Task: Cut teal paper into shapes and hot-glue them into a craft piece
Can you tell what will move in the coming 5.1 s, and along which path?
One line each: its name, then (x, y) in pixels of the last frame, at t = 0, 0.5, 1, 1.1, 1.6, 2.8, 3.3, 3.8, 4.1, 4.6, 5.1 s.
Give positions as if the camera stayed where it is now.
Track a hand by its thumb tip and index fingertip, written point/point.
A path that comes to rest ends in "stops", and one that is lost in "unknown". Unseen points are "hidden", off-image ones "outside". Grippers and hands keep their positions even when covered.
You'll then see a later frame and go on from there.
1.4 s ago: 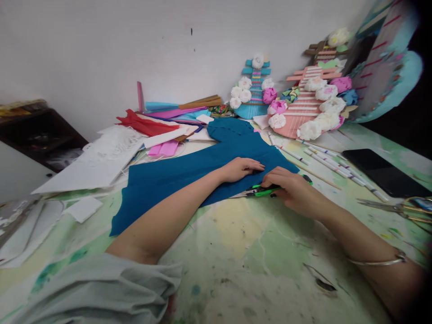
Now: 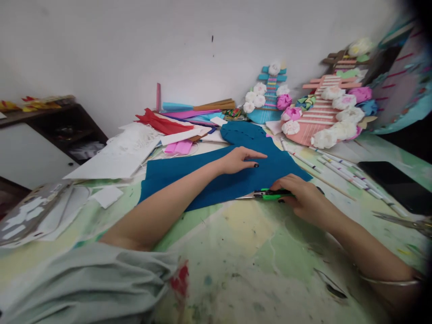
green utility knife: (271, 194) (266, 193) (255, 192) (254, 194) (253, 197) (251, 198) (249, 199) (245, 202) (239, 201) (239, 203) (236, 205)
left hand: (258, 167)/(269, 159) (218, 185)/(233, 182) (218, 184)/(230, 181) stops
right hand: (289, 197)/(273, 194) (281, 194)/(266, 191) (268, 194)/(253, 191) (264, 195)/(250, 192) (266, 199)/(251, 195) (261, 201)/(246, 197) (263, 201)/(248, 198) (258, 203)/(242, 200) (252, 202)/(236, 200) (252, 204)/(236, 201) (249, 206)/(233, 204)

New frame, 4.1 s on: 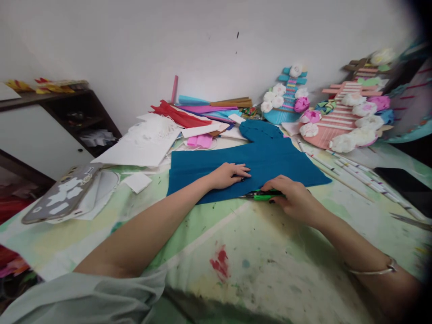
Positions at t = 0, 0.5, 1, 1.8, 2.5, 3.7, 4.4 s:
green utility knife: (266, 195) (267, 197) (264, 199) (252, 196) (252, 193) (244, 198) (246, 198)
left hand: (242, 179)/(253, 177) (242, 179)/(253, 177) (242, 179)/(252, 178) (220, 184)/(231, 182) (216, 175)/(227, 174) (217, 185)/(231, 185) (217, 184)/(230, 184)
right hand: (279, 197)/(264, 194) (279, 198)/(264, 195) (277, 200)/(261, 197) (262, 197)/(249, 194) (263, 195)/(248, 191) (256, 200)/(240, 196) (259, 200)/(243, 196)

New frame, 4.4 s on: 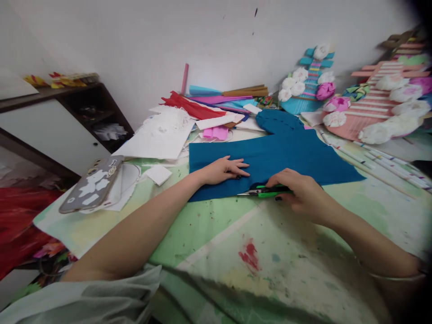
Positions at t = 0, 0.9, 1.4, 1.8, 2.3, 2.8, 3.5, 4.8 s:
large teal paper sheet: (270, 161) (270, 163) (277, 159) (281, 160) (280, 166) (286, 164) stops
green utility knife: (271, 192) (289, 193) (302, 189) (311, 187) (317, 187) (310, 194) (307, 197) (303, 202)
left hand: (237, 177)/(252, 177) (213, 153)/(213, 150) (222, 152)/(221, 150) (241, 168)/(237, 158) (237, 165)/(233, 147) (271, 198)/(288, 193) (269, 199)/(289, 193) (267, 197)/(286, 194)
right hand: (286, 194)/(268, 190) (305, 197)/(287, 192) (318, 193)/(299, 186) (327, 189)/(309, 184) (331, 189)/(312, 184) (326, 193)/(307, 190) (325, 198)/(306, 196) (324, 204)/(303, 200)

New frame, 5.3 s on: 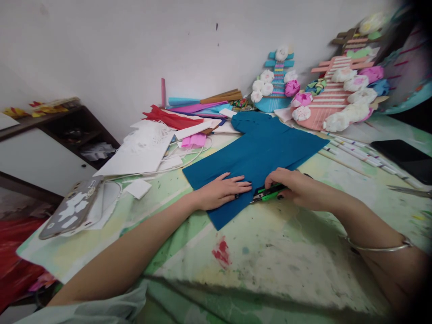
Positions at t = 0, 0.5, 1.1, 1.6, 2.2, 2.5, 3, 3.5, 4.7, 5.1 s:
green utility knife: (271, 193) (274, 193) (270, 198) (261, 202) (261, 203) (260, 205) (258, 206) (259, 207) stops
right hand: (289, 194)/(270, 192) (292, 193)/(273, 192) (289, 198)/(268, 197) (280, 203)/(260, 201) (280, 204)/(259, 203) (276, 206)/(258, 207) (271, 205)/(257, 206) (271, 207)/(258, 207) (274, 209)/(256, 209) (275, 210)/(256, 209)

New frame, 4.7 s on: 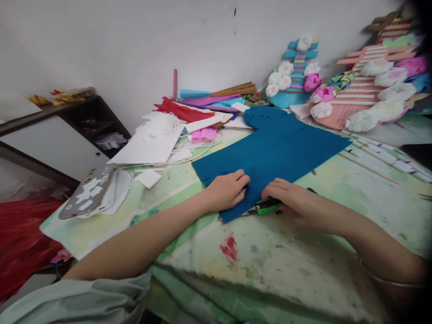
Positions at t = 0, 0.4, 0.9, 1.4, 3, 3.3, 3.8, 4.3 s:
large teal paper sheet: (266, 160) (266, 160) (266, 160) (266, 160) (249, 165) (216, 160) (227, 159) (227, 159)
green utility knife: (270, 207) (271, 209) (271, 212) (264, 215) hidden (389, 160) (406, 183) (406, 183)
left hand: (246, 190)/(247, 187) (247, 190)/(247, 187) (247, 190)/(247, 187) (247, 190)/(247, 187) (204, 156)/(205, 155) (174, 133)/(174, 137) (244, 118)/(239, 116) (266, 102)/(262, 103)

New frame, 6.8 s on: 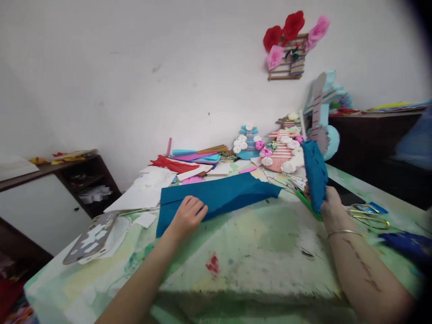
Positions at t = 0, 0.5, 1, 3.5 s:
long teal paper strip: (226, 206) (201, 241) (201, 247) (252, 227)
left hand: (205, 210)/(207, 211) (180, 261)/(193, 256) (163, 281)/(185, 276) (223, 149)/(226, 149)

